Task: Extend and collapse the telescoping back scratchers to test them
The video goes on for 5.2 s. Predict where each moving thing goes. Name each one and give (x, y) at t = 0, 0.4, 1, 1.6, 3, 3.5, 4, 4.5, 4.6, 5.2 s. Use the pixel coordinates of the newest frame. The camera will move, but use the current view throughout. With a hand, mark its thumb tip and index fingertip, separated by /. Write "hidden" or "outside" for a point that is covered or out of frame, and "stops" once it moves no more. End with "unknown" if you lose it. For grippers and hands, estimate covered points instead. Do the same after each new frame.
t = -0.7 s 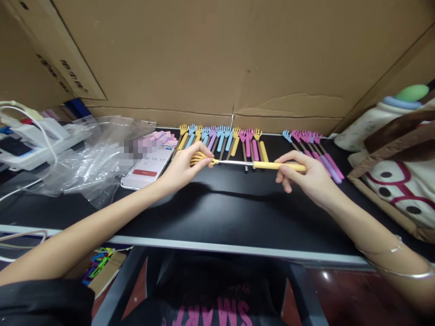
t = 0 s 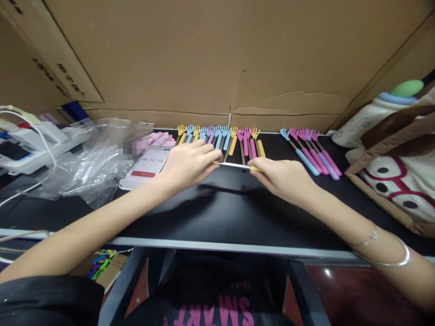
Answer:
yellow telescoping back scratcher: (242, 167) (243, 166) (241, 146) (251, 155) (252, 157) (247, 164) (247, 149) (246, 144) stops
left hand: (217, 161)/(215, 160) (219, 160)/(214, 163) (136, 139)/(136, 144) (143, 149)/(139, 152) (207, 151)/(198, 155) (232, 163)/(222, 164) (151, 137)/(141, 144) (127, 134)/(120, 141) (125, 134)/(119, 140) (133, 138)/(130, 144)
right hand: (254, 171)/(254, 168) (250, 169)/(253, 169) (332, 156)/(336, 153) (345, 163)/(346, 160) (280, 162)/(281, 163) (250, 167)/(256, 168) (323, 156)/(331, 153) (354, 157)/(356, 154) (356, 156)/(357, 154) (350, 155)/(352, 154)

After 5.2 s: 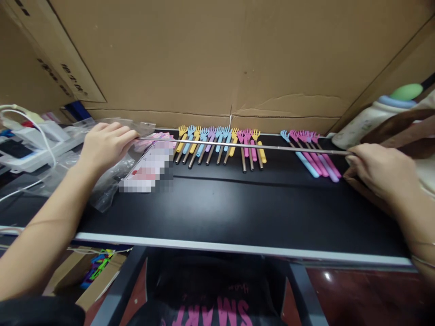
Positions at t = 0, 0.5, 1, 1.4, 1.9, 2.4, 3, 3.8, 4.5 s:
yellow telescoping back scratcher: (247, 146) (247, 148) (258, 154) (244, 168) (246, 151) (248, 150) (246, 147) (252, 158) (246, 166)
left hand: (134, 138)/(132, 144) (180, 138)/(177, 144) (203, 148)/(196, 153) (225, 163)/(216, 167) (188, 149)/(178, 151) (141, 141)/(130, 148) (124, 138)/(118, 147) (195, 150)/(189, 155) (230, 164)/(220, 166)
right hand: (350, 157)/(351, 157) (295, 156)/(298, 157) (280, 158)/(285, 160) (252, 170)/(260, 172) (292, 161)/(304, 162) (335, 159)/(346, 159) (350, 161)/(358, 160) (282, 162)/(288, 166) (248, 169)/(259, 172)

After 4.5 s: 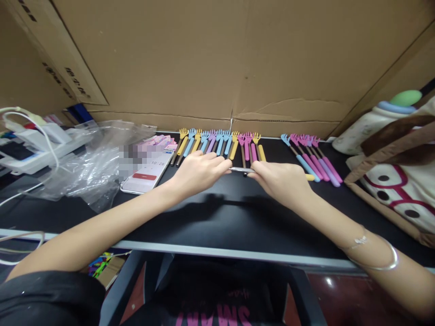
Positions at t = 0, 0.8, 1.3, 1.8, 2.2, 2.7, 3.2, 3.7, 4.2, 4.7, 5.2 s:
yellow telescoping back scratcher: (246, 170) (250, 152) (247, 148) (247, 150) (243, 148) (246, 154) (249, 155) (252, 161) (251, 164) (248, 165) (247, 165)
left hand: (231, 168)/(220, 169) (146, 140)/(136, 144) (128, 135)/(119, 139) (127, 140)/(125, 138) (123, 138)/(123, 134) (124, 142)/(116, 144) (134, 145)/(124, 149) (184, 151)/(177, 155) (201, 158)/(194, 161) (202, 161)/(193, 163) (195, 158)/(188, 158)
right hand: (249, 173)/(260, 176) (336, 165)/(347, 163) (353, 160)/(365, 161) (347, 163)/(353, 158) (348, 164)/(355, 162) (351, 164)/(369, 170) (349, 161)/(365, 168) (297, 160)/(309, 170) (276, 162)/(283, 167) (278, 168)/(285, 172) (286, 170)/(295, 175)

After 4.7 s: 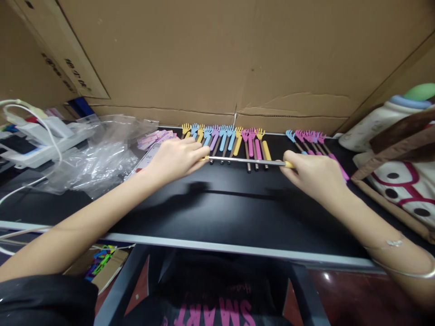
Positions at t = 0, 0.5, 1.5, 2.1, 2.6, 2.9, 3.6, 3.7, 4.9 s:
yellow telescoping back scratcher: (253, 161) (251, 161) (250, 164) (259, 146) (261, 149) (285, 159) (282, 160) (282, 160) (254, 170)
left hand: (206, 156)/(197, 158) (198, 153)/(191, 153) (216, 159)/(208, 160) (147, 130)/(134, 137) (157, 135)/(150, 143) (178, 142)/(178, 147) (180, 146)/(174, 148) (181, 147)/(173, 148) (238, 171)/(229, 170)
right hand: (284, 164)/(291, 168) (292, 167)/(301, 171) (275, 162)/(283, 167) (353, 159)/(383, 164) (355, 162)/(377, 166) (319, 160)/(331, 165) (317, 159)/(330, 166) (317, 161)/(329, 167) (260, 168)/(262, 170)

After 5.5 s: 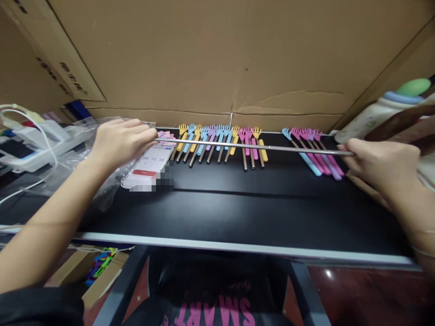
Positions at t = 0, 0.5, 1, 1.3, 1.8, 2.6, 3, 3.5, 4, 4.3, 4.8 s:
yellow telescoping back scratcher: (258, 147) (261, 153) (254, 169) (251, 167) (257, 151) (257, 164) (261, 149) (259, 155) (254, 164) (257, 152) (261, 159)
left hand: (156, 138)/(144, 145) (198, 147)/(193, 152) (234, 168)/(225, 169) (230, 165)/(220, 165) (175, 145)/(165, 147) (211, 158)/(204, 160) (162, 140)/(152, 144) (181, 144)/(176, 148) (225, 158)/(217, 160) (158, 142)/(151, 147) (190, 155)/(182, 158)
right hand: (336, 153)/(359, 160) (289, 156)/(295, 161) (257, 167)/(263, 172) (257, 166)/(262, 168) (314, 153)/(325, 162) (271, 163)/(277, 166) (338, 160)/(356, 166) (299, 159)/(306, 163) (262, 163)/(267, 165) (333, 155)/(345, 165) (294, 161)/(302, 165)

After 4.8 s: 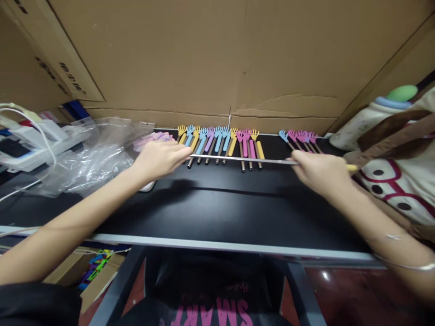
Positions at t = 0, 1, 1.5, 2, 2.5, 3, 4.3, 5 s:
yellow telescoping back scratcher: (258, 160) (251, 165) (257, 152) (258, 163) (252, 178) (243, 164) (238, 181) (238, 183)
left hand: (188, 155)/(180, 159) (227, 163)/(215, 162) (155, 143)/(147, 147) (202, 155)/(195, 159) (230, 173)/(222, 172) (220, 163)/(214, 162) (201, 186)/(204, 176) (197, 183)/(202, 174)
right hand: (290, 162)/(298, 166) (254, 166)/(260, 167) (323, 157)/(334, 166) (273, 164)/(279, 168) (243, 168)/(245, 171) (244, 167)/(252, 167) (265, 186)/(266, 183) (266, 189)/(268, 186)

